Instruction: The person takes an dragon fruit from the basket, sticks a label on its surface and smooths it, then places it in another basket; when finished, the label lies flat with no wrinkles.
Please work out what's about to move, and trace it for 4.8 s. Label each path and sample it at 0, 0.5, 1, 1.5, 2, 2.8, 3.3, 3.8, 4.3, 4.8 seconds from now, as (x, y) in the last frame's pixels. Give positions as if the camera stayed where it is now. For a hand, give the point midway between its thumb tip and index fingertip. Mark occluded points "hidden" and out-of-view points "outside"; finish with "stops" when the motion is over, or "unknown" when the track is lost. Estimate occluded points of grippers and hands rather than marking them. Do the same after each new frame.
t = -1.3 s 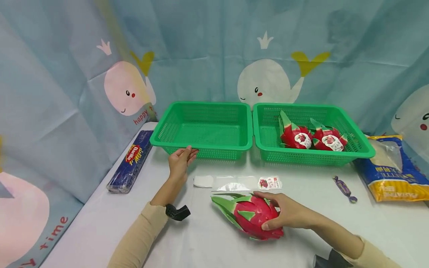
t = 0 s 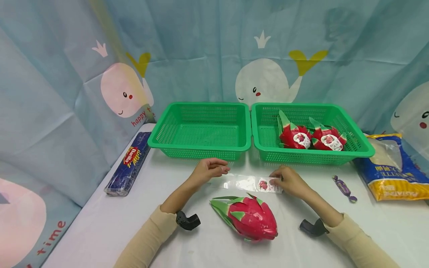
white dragon fruit sticker label: (269, 185) (259, 180) (261, 179) (268, 166) (265, 179) (263, 208) (265, 213) (263, 215) (260, 214) (257, 216)
left hand: (222, 167) (244, 170) (243, 169) (241, 171) (250, 168) (247, 202) (254, 214) (255, 216) (250, 216) (231, 185)
right hand: (267, 181) (258, 175) (252, 173) (266, 160) (257, 170) (265, 203) (264, 201) (268, 212) (265, 212) (253, 199)

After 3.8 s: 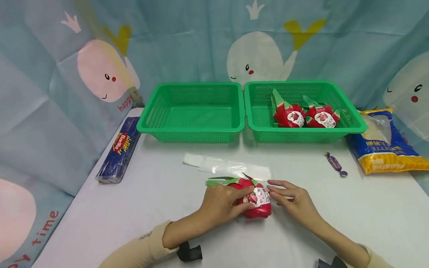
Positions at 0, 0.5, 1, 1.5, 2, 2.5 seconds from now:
red dragon fruit with green tips: (247, 199) (247, 198) (243, 199) (242, 199) (245, 183) hidden
white dragon fruit sticker label: (259, 197) (255, 196) (252, 198) (245, 196) (256, 179) hidden
left hand: (251, 199) (246, 199) (226, 170) (192, 135) (189, 134) unknown
right hand: (263, 193) (260, 194) (248, 182) (228, 192) (236, 176) unknown

